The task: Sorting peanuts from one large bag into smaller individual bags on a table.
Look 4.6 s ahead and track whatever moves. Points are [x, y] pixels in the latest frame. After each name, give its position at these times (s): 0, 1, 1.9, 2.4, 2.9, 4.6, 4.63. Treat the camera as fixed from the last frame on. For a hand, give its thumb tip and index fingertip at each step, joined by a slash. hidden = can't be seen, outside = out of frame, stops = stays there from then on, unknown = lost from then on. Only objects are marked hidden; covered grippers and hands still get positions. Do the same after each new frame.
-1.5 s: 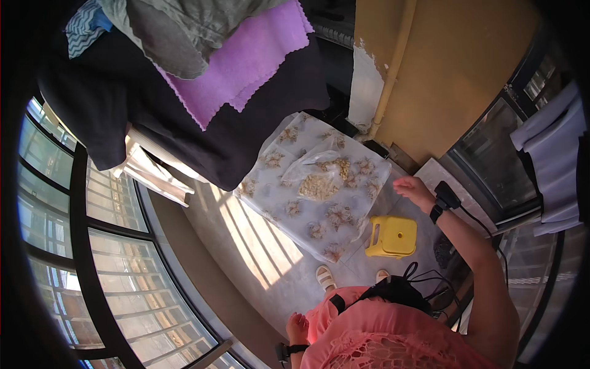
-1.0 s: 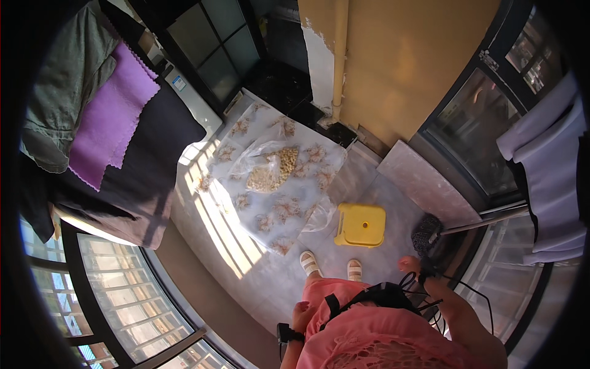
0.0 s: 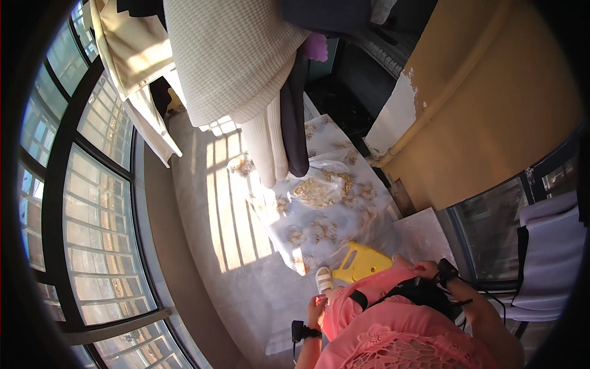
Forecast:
left hand: [327, 298]/[325, 295] [343, 300]/[347, 296] [350, 257]/[347, 258] [351, 247]/[348, 247] [356, 254]/[351, 251] [319, 291]/[313, 290] [319, 288]/[314, 287]
right hand: [413, 273]/[414, 269] [417, 234]/[420, 233] [395, 205]/[395, 202] [387, 206]/[388, 206] [360, 238]/[357, 235] [355, 235]/[355, 231] [355, 235]/[356, 231]

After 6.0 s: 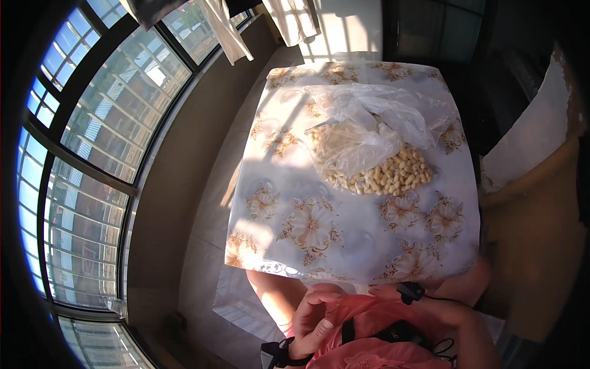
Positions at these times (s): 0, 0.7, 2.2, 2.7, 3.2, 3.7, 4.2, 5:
translucent plastic bag with printed code: [339, 287] [309, 345] [398, 340] [411, 343] [451, 303] [448, 294] [440, 268] [447, 237]
right hand: [372, 295]/[371, 290] [382, 334]/[379, 329] [471, 283]/[456, 285] [487, 275]/[473, 276] [531, 230]/[517, 243] [525, 215]/[517, 228] [517, 196]/[513, 207] [488, 182]/[492, 186]

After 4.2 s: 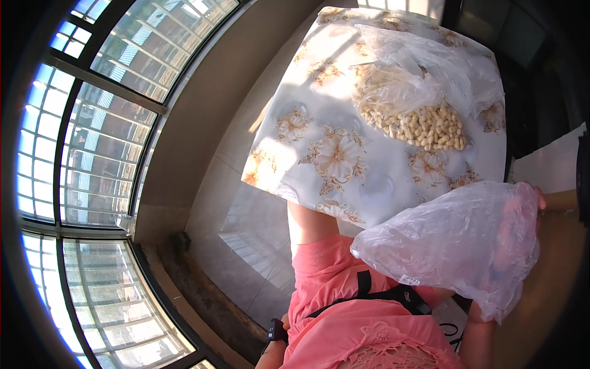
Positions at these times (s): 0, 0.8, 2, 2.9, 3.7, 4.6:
translucent plastic bag with printed code: [456, 242] [461, 234] [378, 148] [372, 156] [380, 172] [394, 183]
left hand: [305, 318]/[301, 308] [247, 275]/[242, 270] [309, 145]/[287, 123] [334, 190]/[330, 187] [307, 191]/[314, 190] [345, 218]/[346, 194]
right hand: [541, 211]/[534, 220] [524, 176]/[527, 182] [466, 216]/[470, 191] [437, 215]/[442, 212] [457, 206]/[448, 200] [465, 196]/[466, 181]

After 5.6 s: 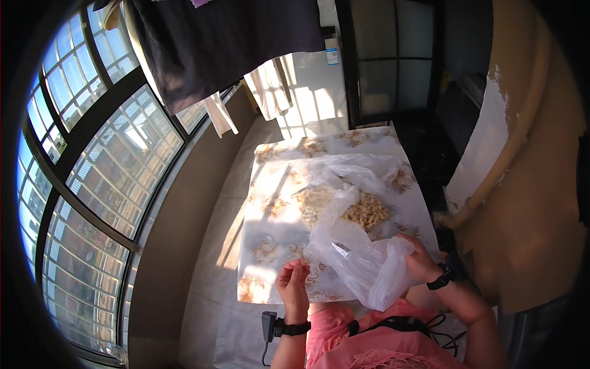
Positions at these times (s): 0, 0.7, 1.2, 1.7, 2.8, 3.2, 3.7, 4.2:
translucent plastic bag with printed code: [361, 258] [348, 265] [329, 262] [341, 262] [334, 264] [335, 260] [330, 259] [338, 253]
left hand: [299, 265]/[298, 261] [269, 269]/[262, 264] [310, 292]/[299, 284] [285, 292]/[292, 282] [285, 275]/[281, 276] [285, 272]/[277, 270] [321, 271]/[311, 257] [310, 266]/[306, 257]
right hand: [399, 255]/[391, 239] [412, 239]/[410, 228] [375, 246]/[371, 240] [397, 243]/[385, 228] [381, 250]/[382, 239] [376, 257]/[365, 245] [377, 255]/[364, 247] [341, 288]/[343, 276]

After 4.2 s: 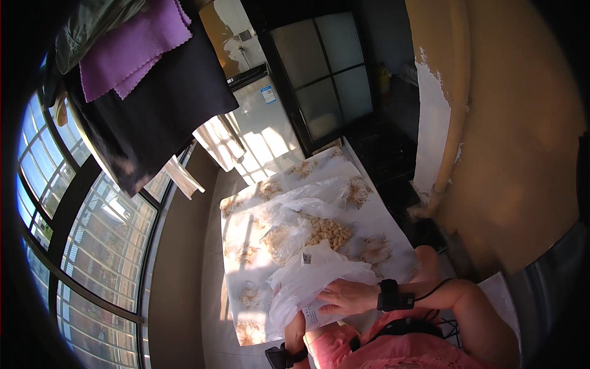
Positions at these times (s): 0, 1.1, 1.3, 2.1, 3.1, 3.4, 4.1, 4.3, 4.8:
left hand: [293, 299]/[289, 292] [315, 300]/[305, 288] [321, 304]/[311, 289] [324, 304]/[305, 269] [321, 295]/[308, 268] [323, 292]/[312, 274] [314, 291]/[308, 278] [312, 293]/[305, 277] [330, 297]/[323, 284]
right hand: [322, 313]/[323, 301] [342, 271]/[351, 259] [354, 279]/[357, 263] [345, 286]/[325, 258] [347, 290]/[336, 285] [341, 283]/[330, 269] [352, 274]/[346, 261] [352, 273]/[347, 259] [348, 266]/[342, 251]

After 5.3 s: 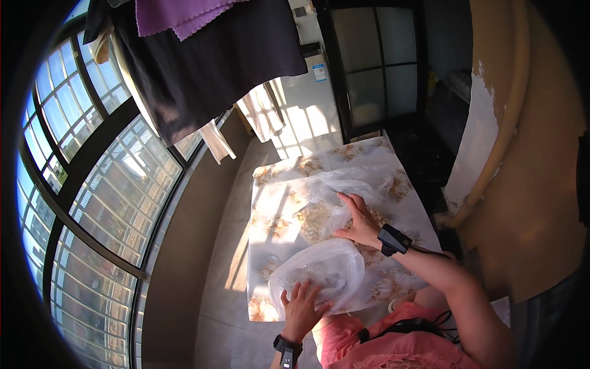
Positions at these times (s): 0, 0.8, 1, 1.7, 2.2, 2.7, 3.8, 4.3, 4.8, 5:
clear bag of peanuts: [332, 221] [363, 224] [351, 219] stops
translucent plastic bag with printed code: [318, 275] [297, 275] [296, 269] [285, 266] stops
plain translucent plastic bag: [346, 184] [346, 184] [346, 184] [346, 184] [352, 178] [410, 221] [394, 257] [381, 242] [380, 232] [390, 234]
left hand: [333, 306]/[319, 287] [299, 304]/[301, 288] [299, 299]/[301, 282] [314, 286]/[297, 272] [350, 289]/[344, 274] [387, 270]/[375, 251] [346, 280]/[348, 276] [348, 276]/[333, 260] [365, 278]/[344, 260] [363, 287]/[347, 262]
right hand: [338, 229]/[343, 195] [372, 200]/[369, 189] [365, 200]/[362, 189] [372, 206]/[376, 180] [378, 191]/[382, 186] [387, 290]/[388, 279] [367, 247]/[363, 220] [356, 232]/[352, 212] [394, 293]/[383, 274] [403, 287]/[398, 280]

